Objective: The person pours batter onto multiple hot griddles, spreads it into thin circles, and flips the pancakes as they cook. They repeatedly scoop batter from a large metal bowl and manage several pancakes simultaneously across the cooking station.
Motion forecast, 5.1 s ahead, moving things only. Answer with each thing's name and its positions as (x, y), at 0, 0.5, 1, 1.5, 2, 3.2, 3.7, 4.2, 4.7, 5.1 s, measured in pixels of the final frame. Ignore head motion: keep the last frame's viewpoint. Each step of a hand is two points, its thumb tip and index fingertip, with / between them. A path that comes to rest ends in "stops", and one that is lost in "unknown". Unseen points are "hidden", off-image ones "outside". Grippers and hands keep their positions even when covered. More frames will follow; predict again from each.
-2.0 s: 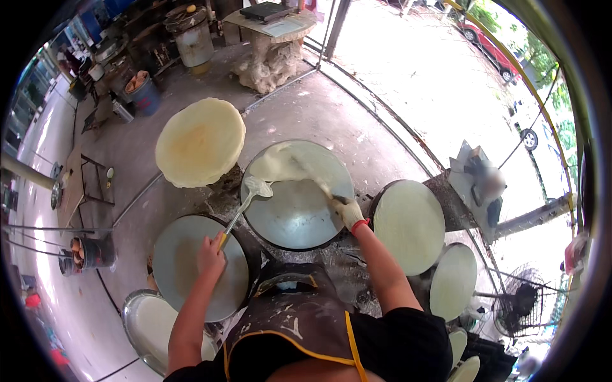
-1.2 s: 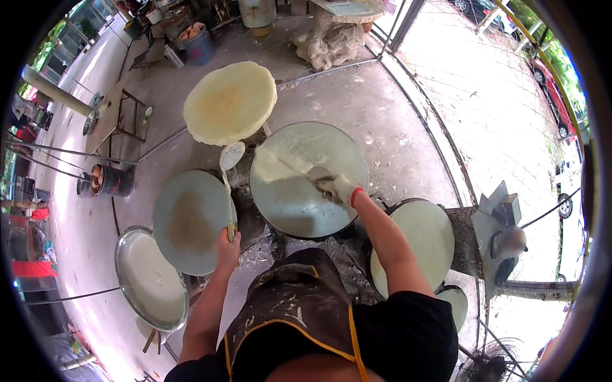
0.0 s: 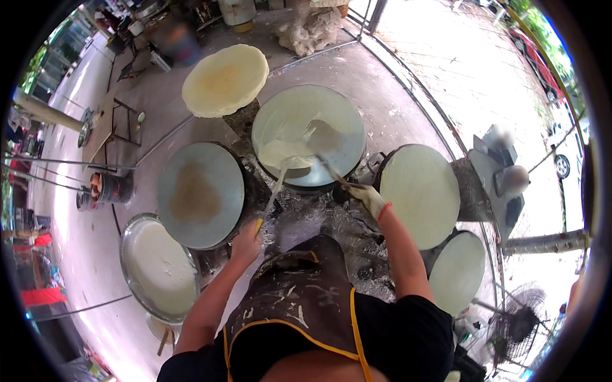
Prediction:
long metal ladle with yellow handle: (274, 194) (173, 182) (155, 215) (174, 220) (248, 221) (289, 209) (283, 171) (283, 175) (238, 245) (218, 270)
long flat batter spatula with wooden handle: (337, 176) (283, 189) (280, 191) (328, 189) (326, 209) (352, 148) (352, 175) (349, 175) (320, 214) (289, 157)
left hand: (259, 235)/(257, 222) (184, 238)/(187, 229) (160, 260)/(167, 250) (185, 274)/(194, 262) (250, 267)/(260, 258) (279, 243)/(283, 244) (291, 203)/(287, 203) (281, 220)/(284, 220) (255, 273)/(252, 276) (240, 296)/(241, 300)
right hand: (350, 189)/(347, 187) (277, 199)/(277, 201) (281, 204)/(283, 202) (325, 203)/(321, 207) (337, 224)/(338, 221) (354, 160)/(353, 157) (360, 185)/(354, 184) (349, 186)/(348, 179) (335, 228)/(331, 223) (307, 162)/(305, 156)

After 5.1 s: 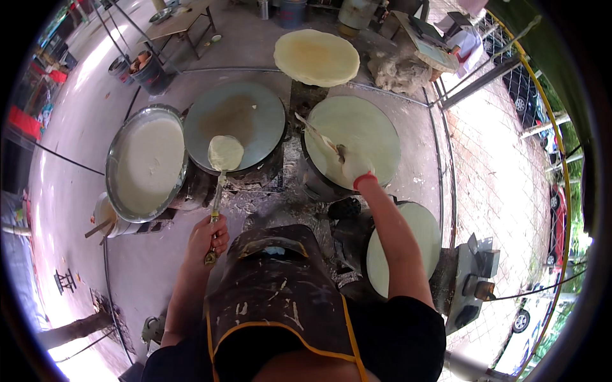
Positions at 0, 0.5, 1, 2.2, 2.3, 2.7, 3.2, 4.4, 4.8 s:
long metal ladle with yellow handle: (221, 183) (217, 124) (248, 115) (193, 105) (191, 107) (178, 117) (158, 126) (186, 175) (158, 172)
long flat batter spatula with wooden handle: (331, 145) (317, 155) (271, 155) (252, 133) (250, 132) (238, 126) (251, 124) (247, 149) (193, 177)
left hand: (222, 220)/(219, 224) (214, 173)/(212, 170) (227, 143)/(229, 133) (167, 131)/(177, 115) (165, 134)/(175, 119) (160, 150)/(161, 134) (165, 161)/(165, 158) (171, 218)/(171, 207) (148, 207)/(146, 197)
right hand: (343, 158)/(342, 153) (323, 171)/(324, 163) (263, 171)/(272, 168) (248, 135)/(250, 137) (248, 139)/(254, 140) (239, 134)/(243, 134) (249, 121)/(247, 125) (256, 150)/(256, 153) (196, 190)/(196, 193)

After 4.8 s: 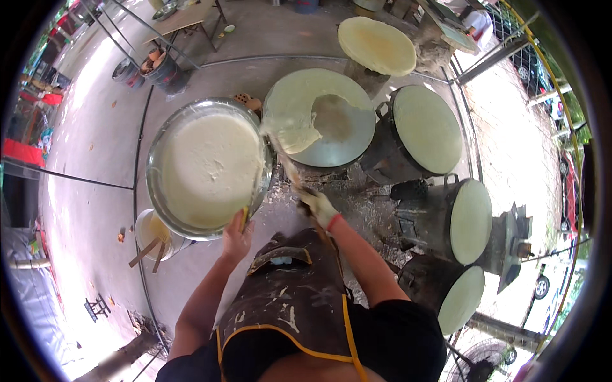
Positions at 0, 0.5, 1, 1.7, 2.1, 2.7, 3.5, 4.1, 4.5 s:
long metal ladle with yellow handle: (257, 177) (177, 208) (207, 209) (299, 188) (292, 180) (268, 182) (301, 185) (304, 168) (306, 156)
long flat batter spatula with wooden handle: (293, 177) (307, 179) (302, 186) (344, 192) (363, 133) (352, 176) (352, 135) (353, 153) (352, 176)
left hand: (249, 221)/(244, 209) (192, 253)/(194, 241) (222, 259)/(222, 249) (305, 242)/(305, 230) (296, 232)/(298, 221) (269, 231)/(271, 221) (308, 222)/(306, 216) (317, 197)/(314, 201) (309, 187)/(310, 189)
right hand: (300, 191)/(297, 194) (302, 188)/(301, 190) (305, 203)/(305, 208) (359, 204)/(358, 202) (365, 143)/(364, 136) (358, 193)/(358, 187) (360, 140)/(358, 140) (361, 155)/(357, 158) (356, 173)/(350, 174)

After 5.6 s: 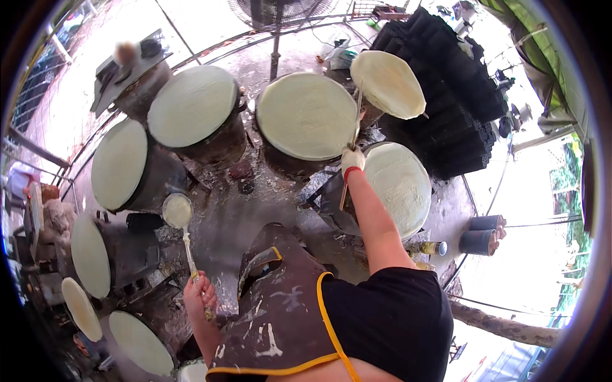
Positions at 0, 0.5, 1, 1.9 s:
long metal ladle with yellow handle: (186, 244) (237, 192) (235, 185) (265, 204)
long flat batter spatula with wooden handle: (355, 134) (359, 121) (376, 106) (435, 202)
thin round pancake: (306, 117) (309, 115) (328, 103) (400, 189)
left hand: (199, 276)/(201, 273) (243, 225)/(244, 221) (234, 216)/(236, 214) (255, 230)/(258, 229)
right hand: (347, 148)/(348, 146) (352, 127)/(354, 130) (361, 114)/(360, 114) (423, 206)/(423, 206)

